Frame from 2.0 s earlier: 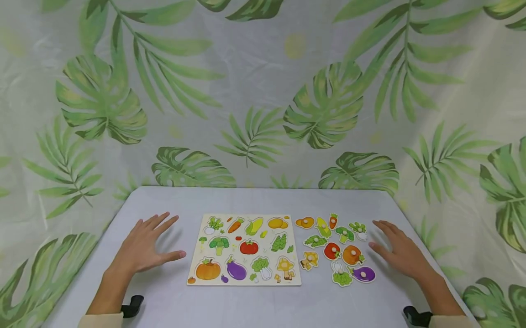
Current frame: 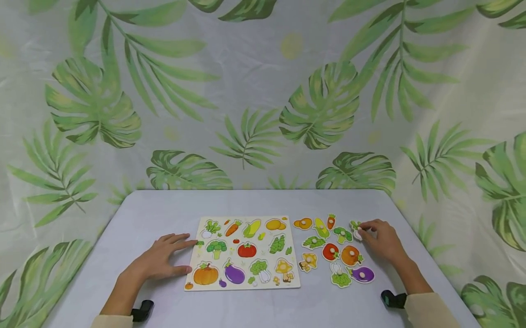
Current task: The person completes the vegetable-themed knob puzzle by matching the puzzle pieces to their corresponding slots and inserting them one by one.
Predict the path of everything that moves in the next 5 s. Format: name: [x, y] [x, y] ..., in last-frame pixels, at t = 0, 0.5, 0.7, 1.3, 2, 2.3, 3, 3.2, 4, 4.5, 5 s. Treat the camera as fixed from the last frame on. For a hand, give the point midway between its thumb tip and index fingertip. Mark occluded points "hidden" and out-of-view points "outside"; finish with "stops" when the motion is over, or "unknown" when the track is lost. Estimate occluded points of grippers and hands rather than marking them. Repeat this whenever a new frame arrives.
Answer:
white radish puzzle piece: [357, 231] [339, 222] [329, 220] [299, 219] [263, 217] [248, 218] [226, 226] [219, 228] [207, 231] stops
right hand: [361, 229] [344, 221] [334, 219] [303, 218] [269, 217] [254, 218] [232, 225] [226, 226] [215, 229] stops

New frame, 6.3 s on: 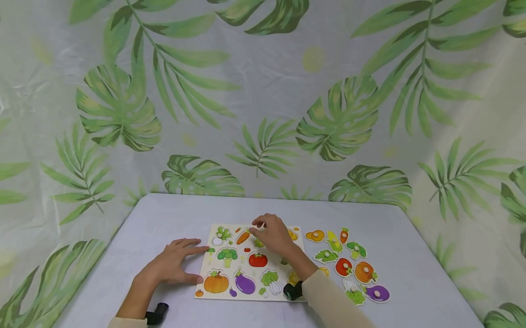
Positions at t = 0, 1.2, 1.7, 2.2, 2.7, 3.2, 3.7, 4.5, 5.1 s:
orange carrot puzzle piece: [344, 236] [344, 236] [344, 236] [344, 236] [345, 237] [345, 235] [345, 231] [328, 224] [310, 222]
right hand: [254, 227] [327, 223] [342, 227] [348, 231] [348, 235] [347, 234] [347, 230] [331, 224] [313, 222]

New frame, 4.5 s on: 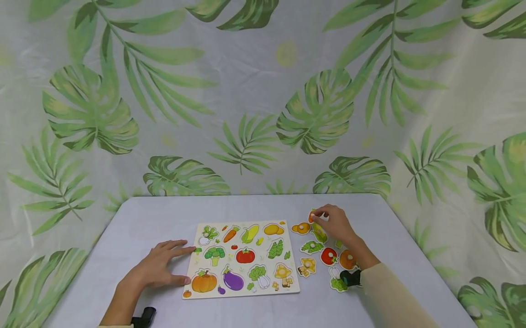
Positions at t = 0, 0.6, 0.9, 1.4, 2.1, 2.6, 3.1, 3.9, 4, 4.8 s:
orange carrot puzzle piece: [312, 217] [294, 215] [284, 217] [264, 220] [245, 228] [233, 233] stops
right hand: [315, 217] [297, 215] [287, 215] [267, 219] [248, 226] [238, 230] [232, 234] [232, 234] [233, 234] [249, 228]

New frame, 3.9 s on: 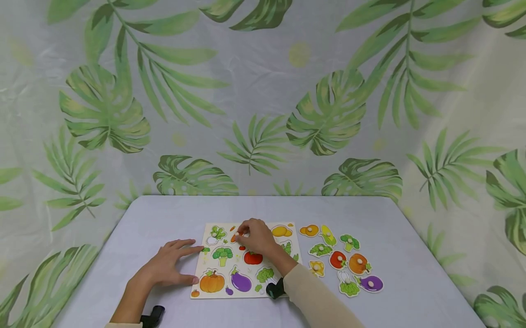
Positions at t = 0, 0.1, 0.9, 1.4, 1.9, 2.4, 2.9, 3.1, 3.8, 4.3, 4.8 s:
right hand: [241, 235] [241, 235] [258, 229] [282, 225] [308, 224] [322, 227] [329, 232] [331, 234] [330, 233] [331, 229] [327, 227]

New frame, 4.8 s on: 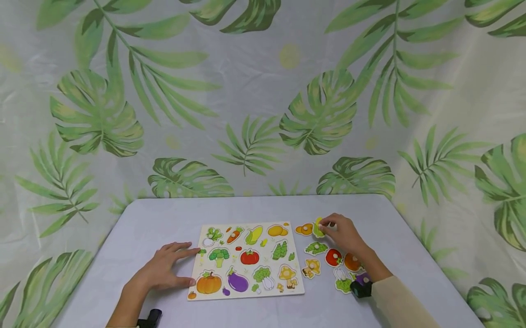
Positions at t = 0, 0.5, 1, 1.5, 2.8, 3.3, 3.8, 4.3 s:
yellow corn puzzle piece: [319, 228] [308, 226] [291, 225] [274, 228] [252, 235] stops
right hand: [322, 226] [311, 224] [295, 222] [280, 224] [257, 230] stops

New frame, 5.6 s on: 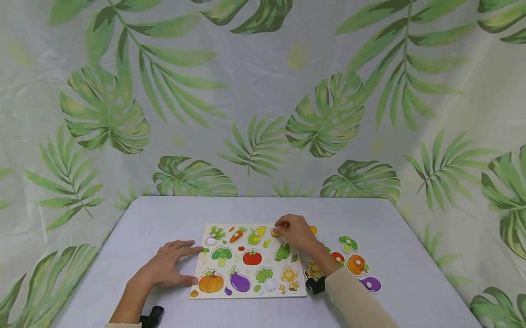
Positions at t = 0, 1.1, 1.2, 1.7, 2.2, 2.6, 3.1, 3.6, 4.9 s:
yellow-brown potato puzzle piece: [312, 231] [306, 231] [307, 232] [307, 231] [307, 226] [305, 224] [295, 222] [279, 226] [278, 232]
right hand: [278, 227] [309, 228] [310, 229] [311, 230] [311, 226] [310, 223] [299, 221] [284, 224] [282, 230]

